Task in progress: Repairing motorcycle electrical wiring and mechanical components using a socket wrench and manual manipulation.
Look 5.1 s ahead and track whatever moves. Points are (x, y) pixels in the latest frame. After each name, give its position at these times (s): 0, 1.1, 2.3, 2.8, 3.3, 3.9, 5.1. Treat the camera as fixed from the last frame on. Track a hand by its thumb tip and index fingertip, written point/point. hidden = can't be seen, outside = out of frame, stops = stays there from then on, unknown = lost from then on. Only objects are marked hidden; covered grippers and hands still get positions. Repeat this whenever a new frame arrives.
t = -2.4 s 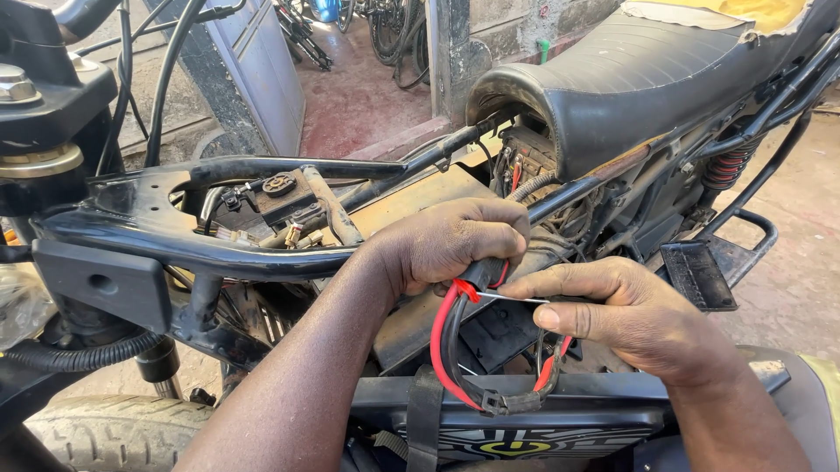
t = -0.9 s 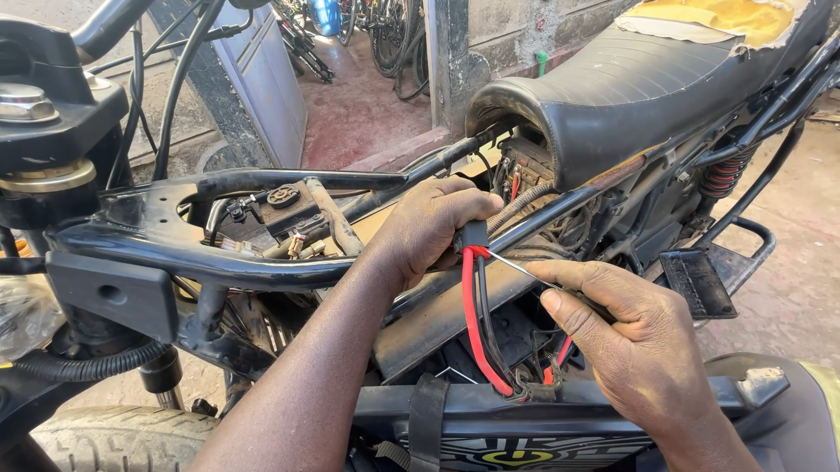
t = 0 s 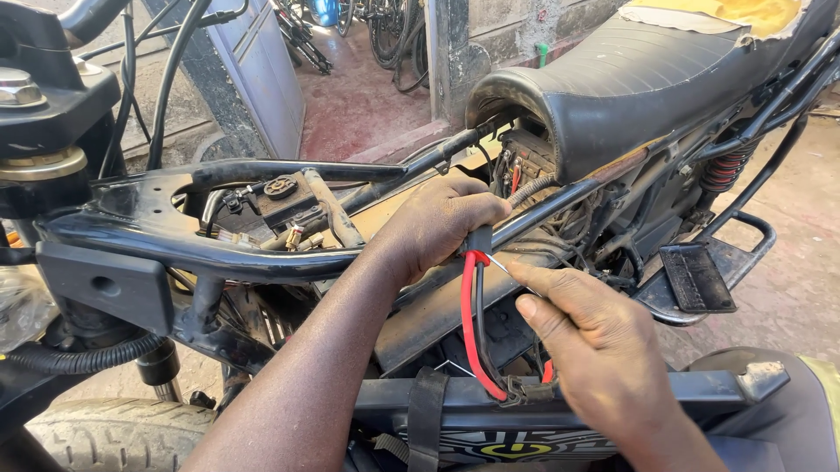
connector plug with red and black cables: (478, 249) (463, 262) (475, 245) (490, 245) (536, 283) (560, 281) (564, 251)
thin metal screwdriver: (504, 269) (567, 269) (504, 269) (538, 273) (565, 254) (584, 258) (584, 246)
left hand: (506, 211)/(471, 221) (492, 215)/(490, 219) (489, 198)/(479, 223) (510, 172)/(474, 219) (549, 177)/(518, 208) (583, 186)/(537, 247) (565, 200)/(583, 197)
right hand: (524, 303)/(508, 264) (577, 290)/(555, 265) (537, 300)/(518, 270) (568, 299)/(550, 279) (583, 295)/(560, 271) (568, 334)/(551, 314) (594, 300)/(570, 288)

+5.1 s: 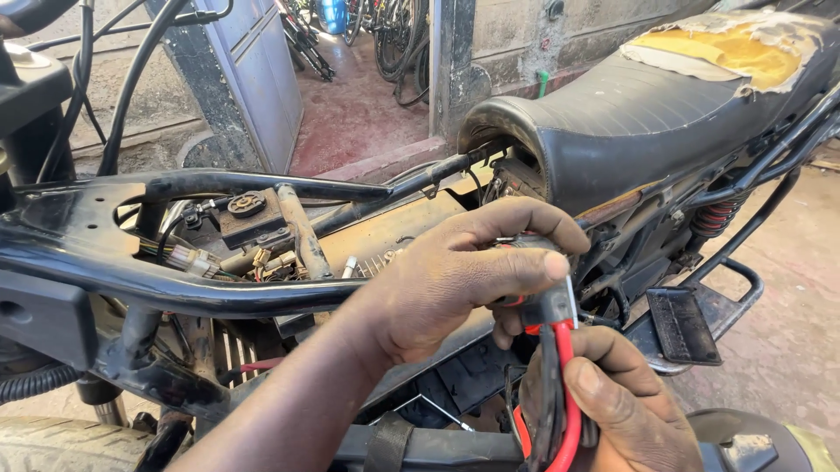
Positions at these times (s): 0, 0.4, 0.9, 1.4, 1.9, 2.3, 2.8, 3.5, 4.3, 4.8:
connector plug with red and black cables: (551, 312) (495, 279) (492, 284) (492, 289) (493, 309) (484, 373) (502, 336) (508, 370) (510, 385) (513, 350)
thin metal screwdriver: (574, 304) (581, 310) (549, 320) (544, 319) (534, 334) (524, 397) (537, 344) (530, 363) (537, 390) (545, 367)
left hand: (556, 264)/(577, 256) (485, 234)/(505, 248) (486, 239)/(501, 251) (489, 243)/(504, 258) (504, 258)/(518, 277) (529, 326)/(536, 348) (512, 277)/(505, 296) (526, 286)/(514, 305) (535, 296)/(537, 314) (529, 279)/(537, 297)
right hand: (581, 368)/(555, 349) (577, 352)/(584, 271) (574, 347)/(565, 314) (570, 350)/(557, 315) (571, 367)/(544, 329) (576, 415)/(531, 386) (575, 353)/(550, 330) (541, 366)/(539, 357) (544, 389)/(550, 380) (581, 369)/(559, 352)

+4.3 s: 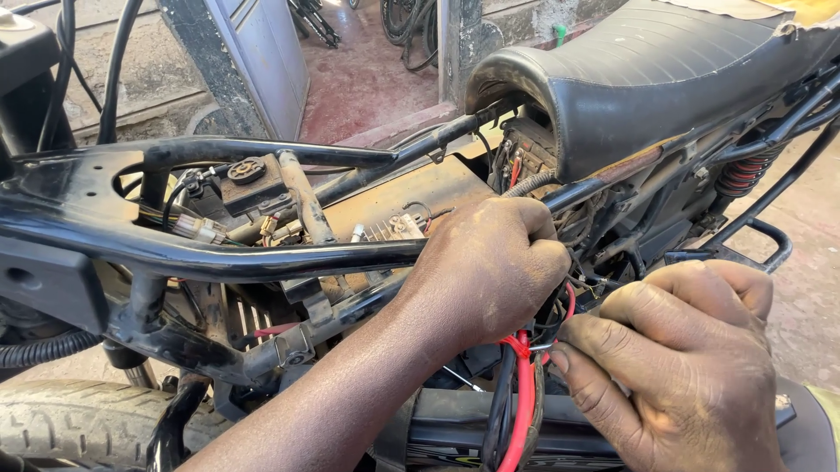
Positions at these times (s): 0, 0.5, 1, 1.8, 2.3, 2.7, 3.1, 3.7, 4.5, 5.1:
connector plug with red and black cables: (517, 344) (519, 308) (513, 324) (510, 329) (509, 299) (530, 278) (553, 314) (542, 335) (512, 333) (556, 316)
thin metal screwdriver: (543, 347) (552, 323) (545, 322) (533, 339) (530, 327) (548, 327) (565, 327) (588, 327) (599, 394) (629, 323)
left hand: (543, 253)/(545, 272) (536, 234)/(545, 253) (532, 236)/(532, 260) (532, 240)/(532, 254) (545, 228)/(555, 236) (540, 201)/(555, 220) (561, 224)/(561, 250) (542, 236)/(550, 258) (514, 244)/(521, 271) (569, 229)/(600, 247)
right hand: (551, 346)/(557, 338) (590, 324)/(567, 308) (576, 319)/(558, 304) (559, 336)/(542, 332) (576, 335)/(545, 313) (588, 311)/(543, 298) (572, 311)/(544, 319) (560, 358)/(515, 340) (517, 391)/(486, 347) (588, 344)/(523, 310)

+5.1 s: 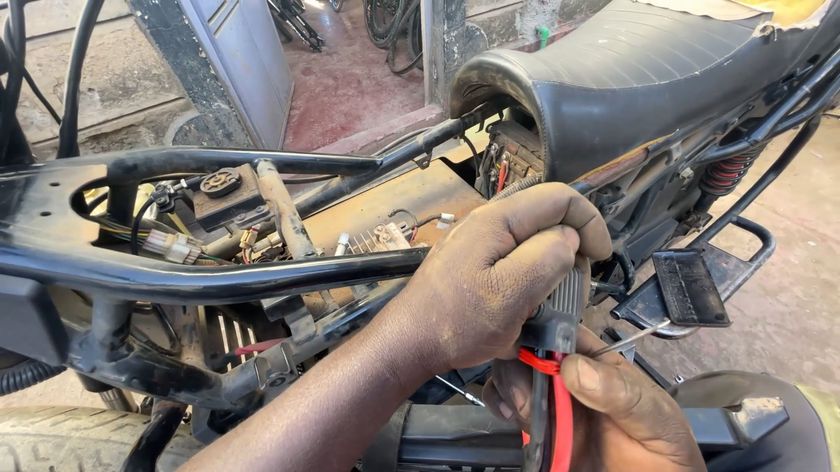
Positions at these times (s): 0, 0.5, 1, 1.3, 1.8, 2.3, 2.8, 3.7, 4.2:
connector plug with red and black cables: (550, 336) (545, 328) (543, 336) (544, 341) (545, 308) (542, 331) (558, 334) (481, 262) (489, 280)
thin metal screwdriver: (626, 341) (629, 347) (616, 360) (616, 364) (621, 346) (620, 332) (632, 349) (540, 295) (529, 299)
left hand: (561, 244)/(594, 262) (554, 242)/(588, 258) (561, 243)/(592, 257) (563, 247)/(595, 261) (561, 223)/(576, 232) (599, 267)/(567, 274) (614, 265)/(593, 276) (514, 212)/(521, 217) (537, 224)/(530, 227)
right hand: (584, 364)/(515, 326) (571, 360)/(502, 325) (556, 380)/(502, 331) (558, 384)/(499, 331) (565, 381)/(505, 328) (583, 331)/(517, 313) (570, 359)/(539, 265) (575, 311)/(555, 286) (563, 319)/(544, 293)

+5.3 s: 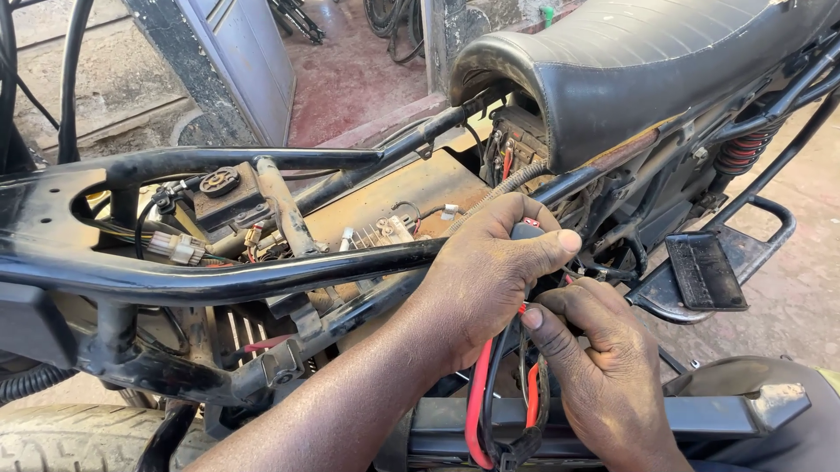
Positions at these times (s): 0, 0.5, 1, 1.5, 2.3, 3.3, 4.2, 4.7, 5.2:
connector plug with red and black cables: (514, 304) (507, 292) (500, 292) (500, 274) (512, 287) (506, 295) (514, 289) (511, 329) (525, 379)
thin metal screwdriver: (572, 273) (565, 273) (567, 271) (541, 292) (538, 302) (568, 274) (558, 306) (546, 322) (552, 363)
left hand: (572, 240)/(552, 244) (568, 237)/(532, 238) (559, 237)/(529, 237) (561, 244)/(540, 219) (570, 255)/(548, 242) (542, 255)/(541, 252) (554, 256)/(546, 241) (528, 268)/(524, 271) (554, 280)/(562, 281)
right hand: (528, 309)/(528, 324) (521, 318)/(522, 334) (515, 320)/(515, 331) (561, 299)/(548, 292) (545, 308)/(539, 316) (528, 324)/(528, 347) (581, 312)/(575, 301) (561, 328)/(555, 306) (560, 360)/(571, 353)

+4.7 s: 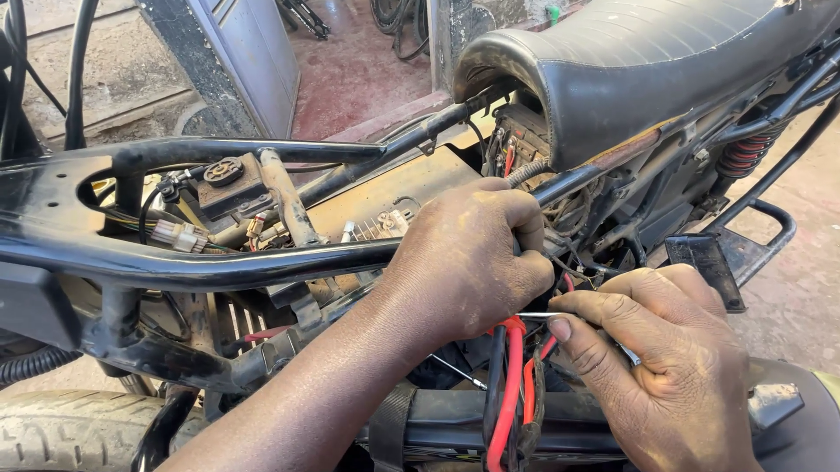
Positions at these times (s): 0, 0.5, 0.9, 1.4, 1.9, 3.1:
connector plug with red and black cables: (509, 323) (522, 369) (549, 317) (515, 323) (476, 291) (460, 329)
thin metal screwdriver: (543, 316) (549, 355) (577, 322) (615, 278) (537, 256) (534, 303)
left hand: (527, 262)/(523, 265) (552, 273)/(561, 273) (611, 240)/(604, 239) (572, 220)/(578, 214) (510, 205)/(488, 220) (485, 220)/(501, 209)
right hand: (559, 322)/(553, 300) (557, 352)/(568, 346) (586, 331)/(528, 302) (556, 293)/(502, 274) (496, 283)/(458, 315) (480, 335)/(435, 303)

